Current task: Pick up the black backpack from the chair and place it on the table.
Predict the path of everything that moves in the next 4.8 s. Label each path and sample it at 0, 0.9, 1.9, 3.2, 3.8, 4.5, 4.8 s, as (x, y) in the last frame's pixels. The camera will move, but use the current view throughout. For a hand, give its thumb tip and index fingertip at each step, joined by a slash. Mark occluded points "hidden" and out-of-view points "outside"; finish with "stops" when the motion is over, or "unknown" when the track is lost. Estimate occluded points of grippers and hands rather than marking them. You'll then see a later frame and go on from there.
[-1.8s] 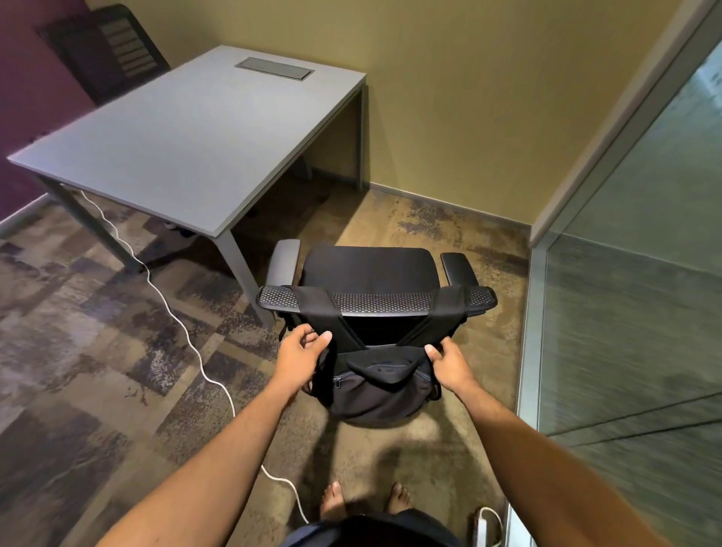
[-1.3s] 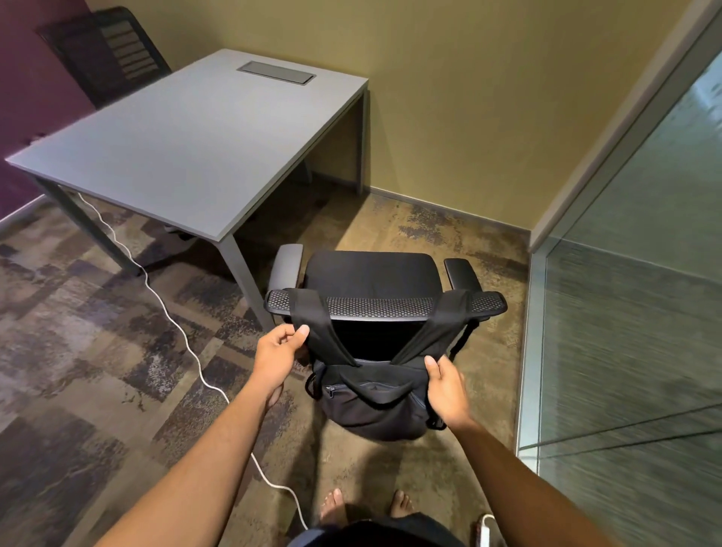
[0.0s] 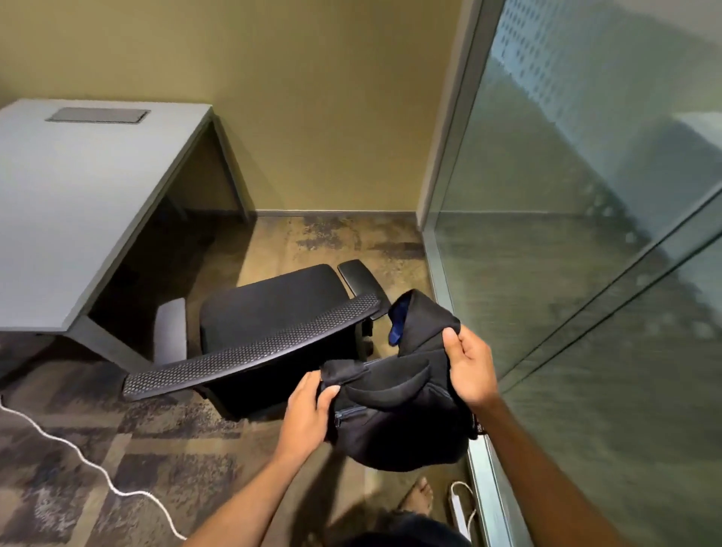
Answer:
black backpack: (400, 406) (497, 259) (404, 147) (294, 71) (247, 45) (165, 16) (139, 12)
left hand: (333, 384)/(333, 387) (466, 199)/(459, 214) (383, 100)/(381, 107) (257, 52)/(261, 55) (200, 27)/(204, 32) outside outside
right hand: (446, 329)/(442, 349) (570, 186)/(561, 201) (436, 125)/(434, 115) (298, 35)/(297, 45) (235, 3)/(236, 18) outside outside

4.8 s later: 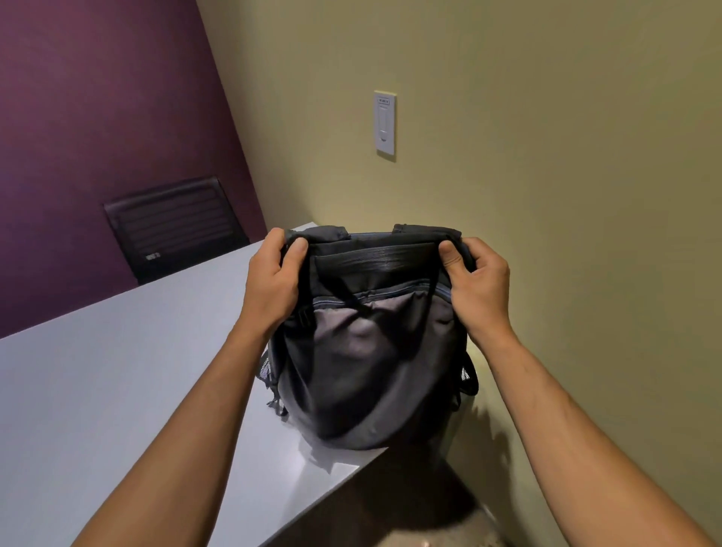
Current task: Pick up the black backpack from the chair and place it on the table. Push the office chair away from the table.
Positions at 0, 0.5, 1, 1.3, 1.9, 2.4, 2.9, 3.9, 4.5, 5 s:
black backpack: (368, 338) (383, 281) (397, 267) (399, 273) (406, 279) (403, 273) (416, 269) (416, 269) hidden hidden
left hand: (300, 239)/(292, 258) (340, 194)/(333, 208) (384, 175)/(374, 189) (391, 183)/(387, 195) (389, 192)/(385, 198) (386, 203)/(383, 199) (303, 256)/(295, 246) (124, 422)/(83, 429) outside unknown
right hand: (444, 237)/(444, 261) (448, 209)/(455, 238) (473, 206)/(469, 227) (477, 213)/(472, 227) (490, 233)/(501, 241) (458, 241)/(492, 231) (344, 260)/(361, 239) (182, 350)/(184, 322) outside outside

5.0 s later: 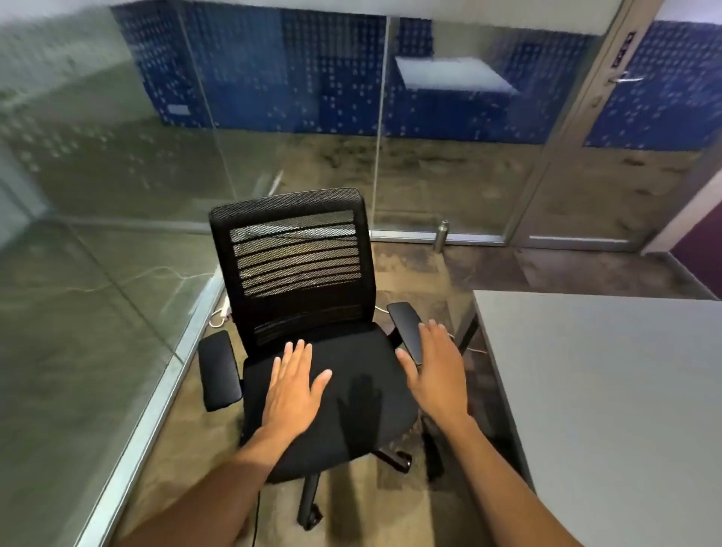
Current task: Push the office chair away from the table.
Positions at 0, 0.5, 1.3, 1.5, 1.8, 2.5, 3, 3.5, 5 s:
left hand: (325, 368)/(305, 341) (203, 398)/(175, 394) (10, 431)/outside outside outside (37, 270)/(26, 259) (86, 235)/(77, 224) (115, 201)/(108, 192) (270, 152)/(275, 145)
right hand: (400, 350)/(422, 326) (277, 345)/(293, 314) (128, 365)/(154, 334) (91, 358)/(125, 323) (78, 344)/(117, 312) (113, 250)/(142, 233) (138, 224)/(165, 214) (156, 199)/(181, 190) (292, 154)/(311, 154)

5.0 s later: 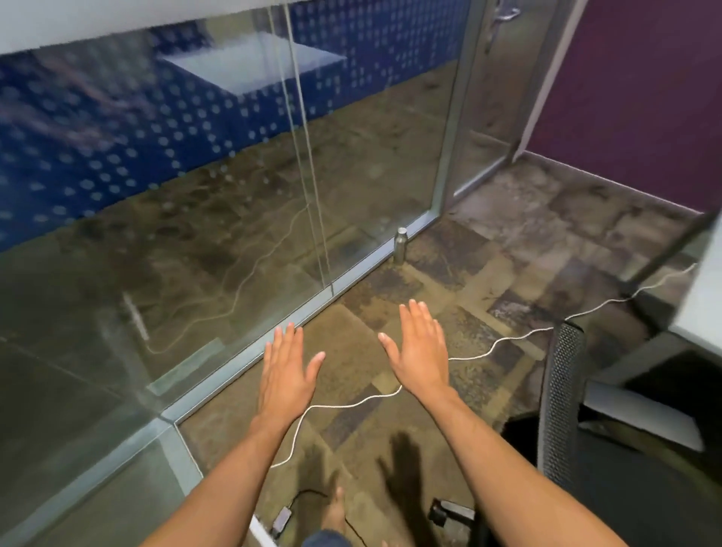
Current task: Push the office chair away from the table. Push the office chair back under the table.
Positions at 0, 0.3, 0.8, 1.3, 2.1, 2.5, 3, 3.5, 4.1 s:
black mesh-back office chair: (620, 462) (620, 462) (620, 462) (620, 462) (624, 406) (652, 407) outside outside outside
left hand: (320, 352)/(296, 326) (364, 317)/(352, 288) (488, 325)/(489, 290) (616, 386)/(639, 357) (605, 393)/(602, 394) (620, 399)/(594, 388) (670, 430)/(629, 412) outside/(720, 473) outside
right hand: (383, 332)/(405, 307) (428, 306)/(459, 288) (554, 332)/(599, 329) (691, 469)/outside (613, 538)/outside outside outside outside outside

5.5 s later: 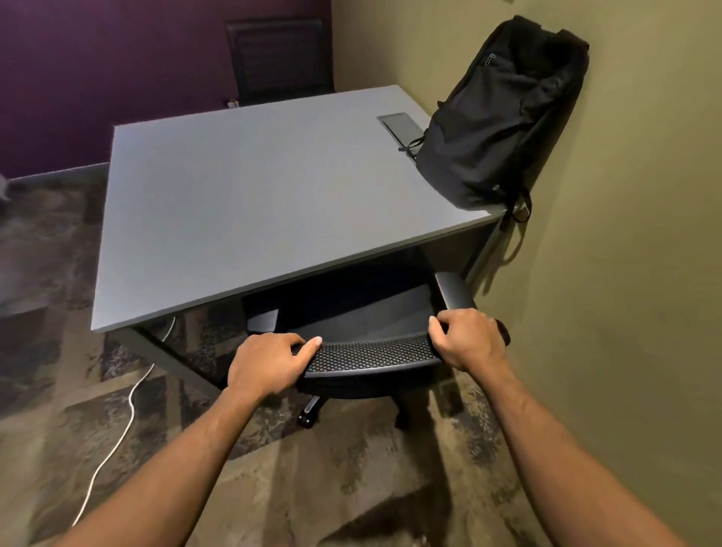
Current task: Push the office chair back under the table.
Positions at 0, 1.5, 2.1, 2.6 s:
black mesh-back office chair: (363, 338) (398, 261) stops
left hand: (319, 336)/(308, 342) (359, 243)/(345, 261) (337, 236)/(331, 256) (353, 237)/(329, 232)
right hand: (432, 318)/(446, 334) (438, 219)/(449, 232) (429, 213)/(438, 230) (428, 213)/(429, 204)

